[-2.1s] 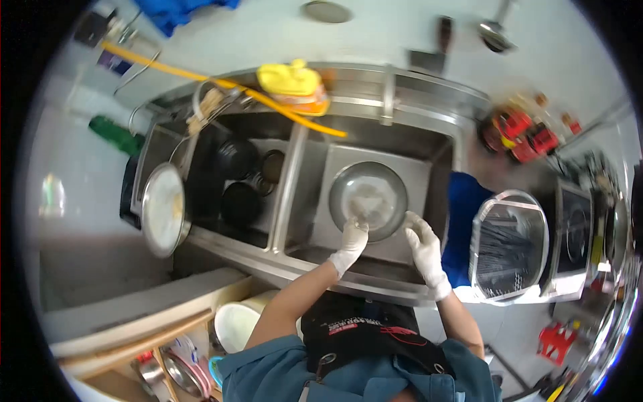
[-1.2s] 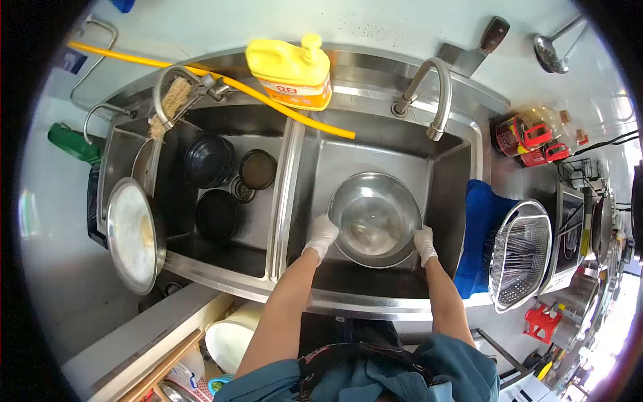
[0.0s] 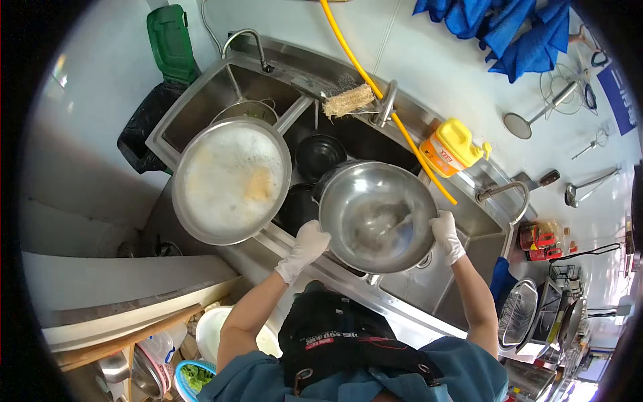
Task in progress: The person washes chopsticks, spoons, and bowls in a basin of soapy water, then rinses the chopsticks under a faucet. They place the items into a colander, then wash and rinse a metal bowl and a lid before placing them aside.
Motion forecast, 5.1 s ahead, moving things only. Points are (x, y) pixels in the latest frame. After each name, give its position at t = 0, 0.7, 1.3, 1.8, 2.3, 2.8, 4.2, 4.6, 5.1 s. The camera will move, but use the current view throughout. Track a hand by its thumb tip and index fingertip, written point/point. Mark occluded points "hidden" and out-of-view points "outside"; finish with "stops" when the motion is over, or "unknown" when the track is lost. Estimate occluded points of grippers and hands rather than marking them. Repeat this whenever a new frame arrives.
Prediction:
steel bowl: (378, 217) (373, 203) (364, 194) (376, 220) (415, 227) (479, 267) (526, 306) (515, 319) (518, 311)
wide steel bowl: (524, 314) (524, 314) (524, 314) (524, 314) (524, 314) (524, 314) (522, 373) (515, 389) (528, 334)
rectangular metal colander with black chopsticks: (517, 314) (517, 314) (517, 314) (517, 314) (517, 314) (517, 314) (519, 374) (511, 390) (528, 330)
left hand: (327, 235)/(322, 235) (330, 226)/(330, 230) (350, 240)/(352, 243) (364, 261)/(364, 259) (365, 258)/(369, 259) (443, 259)/(440, 245) (506, 302)/(504, 302) (498, 311)/(495, 312) (501, 306)/(494, 308)
right hand: (433, 221)/(431, 217) (427, 185)/(427, 184) (365, 152)/(366, 150) (353, 177)/(352, 160) (458, 230)/(463, 224) (508, 354)/(501, 356) outside/(495, 401) outside (508, 358)/(507, 357)

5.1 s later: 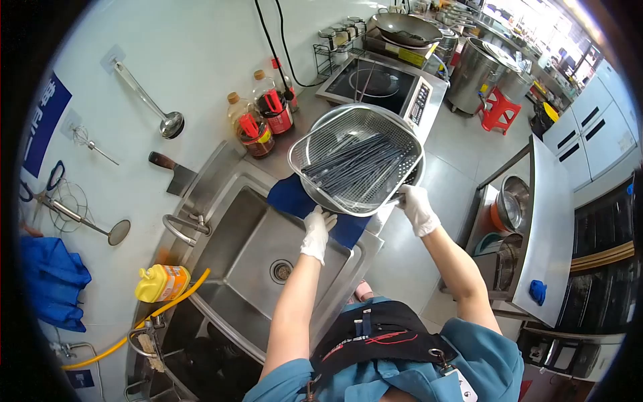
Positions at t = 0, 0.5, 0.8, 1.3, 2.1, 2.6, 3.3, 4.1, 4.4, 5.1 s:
wide steel bowl: (366, 156) (351, 165) (353, 166) (385, 179) (568, 253) (563, 256) hidden hidden hidden hidden
rectangular metal colander with black chopsticks: (356, 161) (334, 170) (339, 171) (371, 180) (567, 251) (562, 258) hidden hidden hidden hidden
large steel basin of soapy water: outside outside outside outside outside outside outside outside outside (237, 389)
left hand: (319, 206)/(325, 210) (298, 255)/(303, 256) (291, 286)/(297, 286) (277, 300)/(283, 300) (407, 256)/(406, 257) (367, 298)/(368, 298) (261, 393)/(264, 389) outside outside outside
right hand: (400, 189)/(398, 190) (384, 191)/(383, 198) (378, 198)/(379, 202) (414, 220)/(412, 222) (555, 285)/(553, 283) (548, 268)/(552, 267) (424, 217)/(421, 215) (190, 401)/(192, 396) (193, 400)/(194, 397) (213, 355)/(216, 351)

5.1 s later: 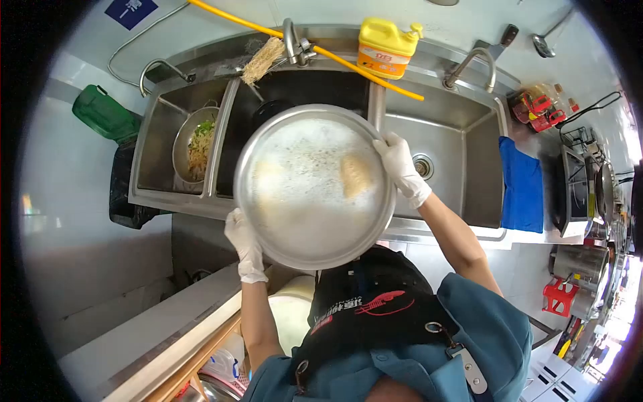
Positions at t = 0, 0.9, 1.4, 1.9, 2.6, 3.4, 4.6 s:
large steel basin of soapy water: (315, 187) (381, 199) stops
stack of black plates: (280, 177) (280, 177) (280, 177) (280, 177) (301, 169) (270, 152) (379, 178)
tan loofah sponge: (356, 176) (356, 176) (356, 176) (356, 176) (356, 176) (356, 176) (430, 192)
left hand: (237, 210)/(244, 208) (309, 219)/(314, 222) (288, 217)/(291, 217) (261, 168)/(254, 168) (285, 169)/(282, 166) (236, 186)/(222, 152) (354, 190)/(342, 189)
right hand: (375, 142)/(377, 143) (444, 164)/(439, 167) (455, 157)/(448, 166) (483, 167)/(477, 173) (491, 205)/(485, 210) (501, 184)/(493, 186) (432, 191)/(432, 182)

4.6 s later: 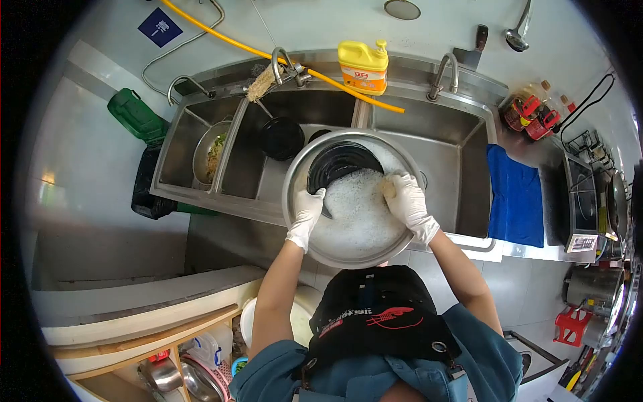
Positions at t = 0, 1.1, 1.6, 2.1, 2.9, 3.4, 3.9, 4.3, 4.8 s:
stack of black plates: (344, 176) (334, 175) (341, 176) (341, 177) (348, 187) stops
tan loofah sponge: (388, 187) (366, 183) (368, 200) (356, 165) (344, 162) (329, 180) (330, 198) (373, 183) (361, 164)
left hand: (324, 188)/(317, 188) (310, 182)/(304, 166) (336, 208)/(338, 215) (344, 219)/(334, 205) (337, 224)/(336, 210) (336, 225)/(336, 220) (338, 224)/(338, 222) (336, 218)/(333, 208) (321, 201)/(327, 197)
right hand: (390, 187)/(391, 179) (369, 190)/(366, 173) (368, 207)/(366, 196) (366, 184)/(359, 171) (350, 180)/(346, 170) (328, 185)/(325, 176) (329, 201)/(329, 192) (372, 189)/(373, 183) (358, 177)/(357, 168)

